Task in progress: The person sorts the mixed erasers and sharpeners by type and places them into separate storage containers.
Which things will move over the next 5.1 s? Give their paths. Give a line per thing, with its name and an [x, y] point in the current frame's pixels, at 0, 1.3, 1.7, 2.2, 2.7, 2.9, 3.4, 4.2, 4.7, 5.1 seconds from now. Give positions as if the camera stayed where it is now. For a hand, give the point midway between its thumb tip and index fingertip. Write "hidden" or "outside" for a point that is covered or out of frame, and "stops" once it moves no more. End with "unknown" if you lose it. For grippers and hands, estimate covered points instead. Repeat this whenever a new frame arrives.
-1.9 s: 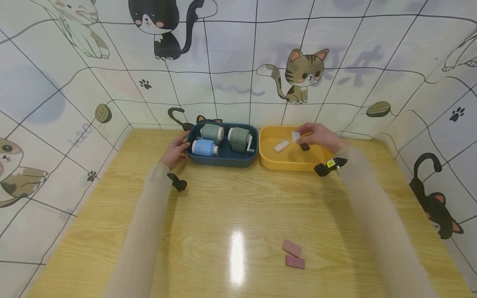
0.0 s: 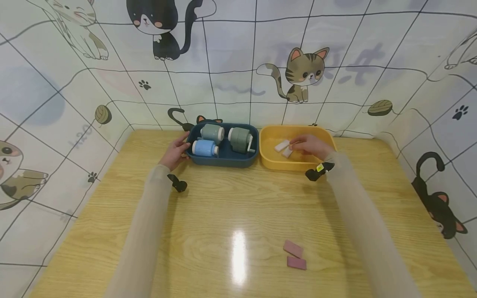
right hand: [293, 146] [292, 159] [290, 175] [292, 192] [292, 217] [293, 230] [295, 249] stops

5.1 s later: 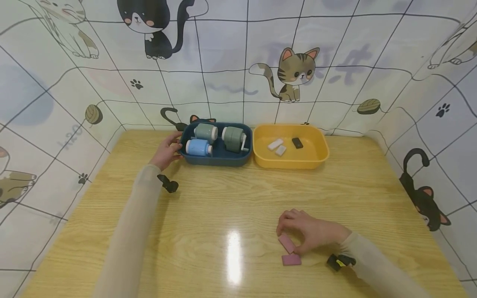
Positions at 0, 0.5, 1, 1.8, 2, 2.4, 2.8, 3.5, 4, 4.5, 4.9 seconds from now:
light pink eraser: [286, 243] [284, 236] [286, 236] [286, 236] [286, 236] [287, 236] [286, 227] [294, 206] [294, 188] [294, 175] [293, 163]
right hand: [290, 245] [288, 238] [288, 238] [289, 237] [290, 237] [290, 236] [292, 227] [299, 207] [298, 190] [297, 175] [298, 164]

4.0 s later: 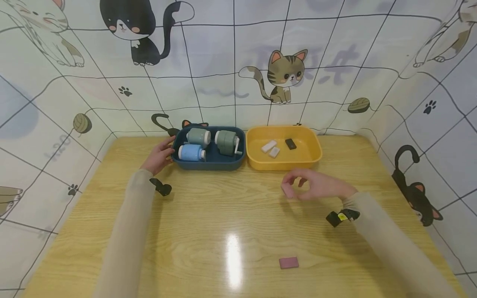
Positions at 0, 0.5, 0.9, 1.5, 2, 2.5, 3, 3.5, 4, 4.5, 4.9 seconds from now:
light pink eraser: [288, 190] [286, 177] [286, 164] [280, 146] [278, 142] [286, 153] stops
right hand: [291, 191] [290, 177] [291, 165] [284, 145] [281, 141] [288, 149] [295, 150] [294, 153] [291, 161] [291, 180] [290, 201]

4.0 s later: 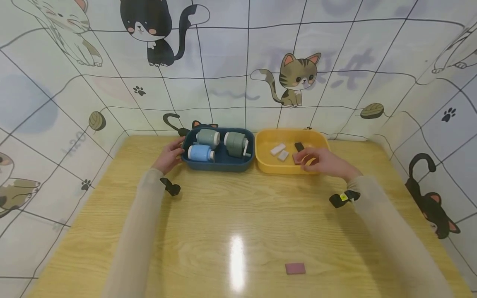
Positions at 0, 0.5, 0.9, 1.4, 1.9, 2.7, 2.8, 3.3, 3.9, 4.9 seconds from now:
dark pink eraser: [295, 268] [295, 268] [295, 268] [295, 268] [295, 268] [295, 264] [295, 263] [293, 258] [293, 246] [299, 216]
right hand: [301, 164] [300, 184] [298, 205] [291, 237] [291, 258] [296, 269] [296, 268] [294, 263] [292, 252] [298, 218]

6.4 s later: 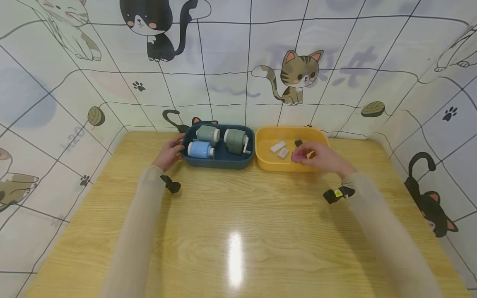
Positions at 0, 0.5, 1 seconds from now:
dark pink eraser: [298, 157] [289, 145] [281, 150]
right hand: [299, 159] [289, 147] [282, 152]

